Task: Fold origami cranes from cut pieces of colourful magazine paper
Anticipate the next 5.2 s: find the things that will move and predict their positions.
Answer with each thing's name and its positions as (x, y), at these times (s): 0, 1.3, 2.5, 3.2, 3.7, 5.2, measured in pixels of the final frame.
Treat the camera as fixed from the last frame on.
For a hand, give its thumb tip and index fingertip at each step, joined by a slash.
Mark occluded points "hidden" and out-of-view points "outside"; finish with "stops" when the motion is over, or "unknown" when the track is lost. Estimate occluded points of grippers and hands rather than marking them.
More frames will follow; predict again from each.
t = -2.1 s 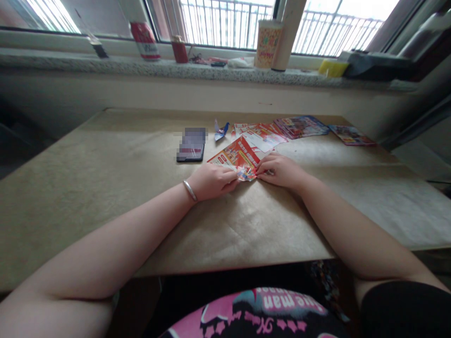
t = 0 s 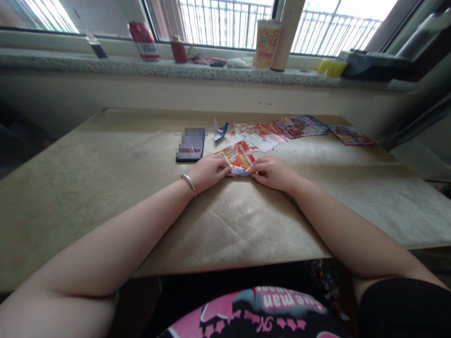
left hand: (231, 169)/(229, 173) (230, 171)/(232, 171) (236, 176)/(235, 167) (236, 176)/(238, 169) (240, 181)/(242, 168) (242, 180)/(246, 169)
right hand: (253, 176)/(248, 176) (250, 172)/(243, 171) (254, 172)/(250, 172) (254, 168)/(250, 170) (257, 167)/(252, 168) (266, 166)/(259, 167)

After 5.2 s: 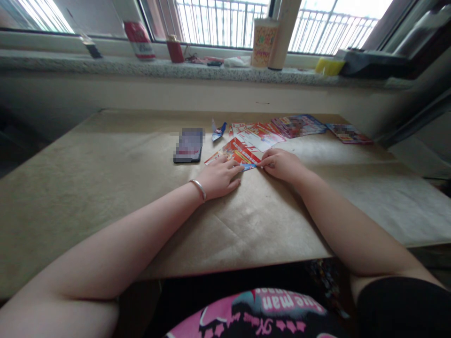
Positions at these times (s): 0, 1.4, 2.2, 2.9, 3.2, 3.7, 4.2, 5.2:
left hand: (241, 181)/(244, 169) (241, 181)/(246, 168) (240, 180)/(244, 172) (220, 177)/(231, 180) (215, 177)/(226, 183) (229, 179)/(231, 170) (231, 171)/(228, 173) (236, 167)/(230, 171)
right hand: (264, 166)/(257, 167) (264, 167)/(259, 168) (260, 168)/(255, 170) (263, 168)/(258, 171) (263, 168)/(258, 170) (254, 169)/(253, 168) (243, 170)/(243, 171) (252, 170)/(252, 171)

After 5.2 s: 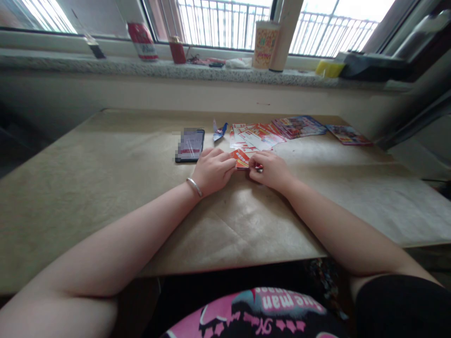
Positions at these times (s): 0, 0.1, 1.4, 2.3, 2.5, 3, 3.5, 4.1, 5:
partly folded colourful magazine paper: (240, 160) (242, 160) (243, 159) (243, 161) (244, 161) (245, 162) (247, 163) (247, 169) (241, 173)
left hand: (237, 167)/(231, 171) (235, 166)/(230, 169) (234, 165)/(231, 167) (238, 170)/(234, 172) (234, 169)/(230, 170) (232, 173)/(228, 174) (235, 178)/(240, 175) (235, 179)/(243, 173) (231, 174)/(238, 169)
right hand: (253, 170)/(253, 171) (257, 169)/(257, 169) (257, 167)/(259, 167) (254, 171)/(253, 173) (259, 172)/(259, 174) (262, 175)/(262, 177) (257, 169)/(251, 170) (258, 165)/(253, 163) (252, 183)/(245, 175)

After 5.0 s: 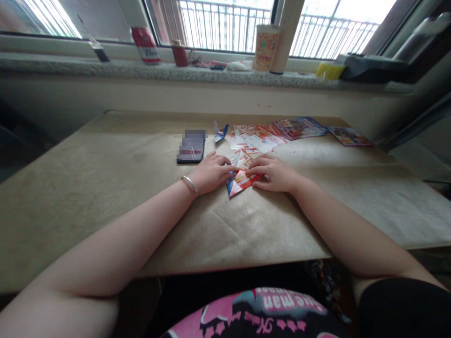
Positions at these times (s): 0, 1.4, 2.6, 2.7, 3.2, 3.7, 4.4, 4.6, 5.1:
partly folded colourful magazine paper: (242, 174) (250, 172) stops
left hand: (232, 175)/(239, 170) (235, 178)/(236, 181) (237, 182)/(244, 179) (238, 181)/(244, 180) (237, 181)/(242, 179) (236, 181)/(241, 181) (234, 180)/(235, 181) (235, 179)/(236, 181) (229, 177)/(232, 180)
right hand: (253, 184)/(246, 176) (251, 173)/(254, 173) (249, 172)/(252, 172) (252, 171)/(255, 172) (252, 171)/(256, 171) (249, 171)/(255, 171) (244, 172)/(249, 173) stops

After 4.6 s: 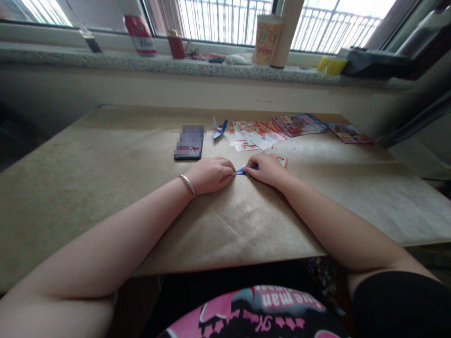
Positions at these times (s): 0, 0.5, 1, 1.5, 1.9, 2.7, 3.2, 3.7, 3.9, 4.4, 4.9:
partly folded colourful magazine paper: (252, 167) (251, 168) (252, 168) (239, 158) (239, 158) (238, 157) (239, 161) stops
left hand: (234, 176)/(234, 179) (228, 174)/(231, 177) (228, 178)/(236, 179) (233, 179)/(240, 180) (234, 179)/(241, 182) (239, 177)/(240, 174) (239, 179)/(240, 166) (240, 180)/(240, 166) (239, 180)/(241, 166) stops
right hand: (243, 169)/(248, 170) (243, 170)/(248, 170) (244, 175)/(246, 168) (246, 166)/(244, 160) (246, 165)/(244, 165) (244, 167)/(239, 166) (244, 171)/(242, 173) (250, 175)/(240, 179) (252, 170)/(243, 172) (260, 160)/(249, 157) (259, 157)/(253, 152)

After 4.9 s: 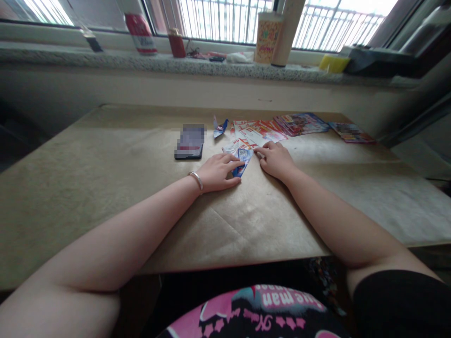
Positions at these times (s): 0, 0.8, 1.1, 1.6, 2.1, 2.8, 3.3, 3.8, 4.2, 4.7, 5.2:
partly folded colourful magazine paper: (242, 159) (242, 160) (241, 161) (241, 161) (241, 165) (240, 163) (252, 159) (255, 158) (245, 162) stops
left hand: (241, 181)/(245, 165) (241, 182)/(244, 163) (236, 185)/(242, 164) (237, 179)/(242, 165) (234, 178)/(240, 167) (237, 169)/(235, 170) (232, 164)/(229, 166) (228, 166)/(227, 167) (238, 170)/(233, 169) (235, 171)/(230, 173) (232, 175)/(228, 177)
right hand: (260, 157)/(254, 151) (252, 176)/(238, 180) (251, 179)/(237, 185) (251, 175)/(242, 181) (250, 168)/(243, 165) (246, 168)/(244, 170) (263, 159)/(261, 161) (270, 158)/(268, 158) (255, 166)/(253, 168) (259, 165)/(257, 166) (265, 163)/(261, 164)

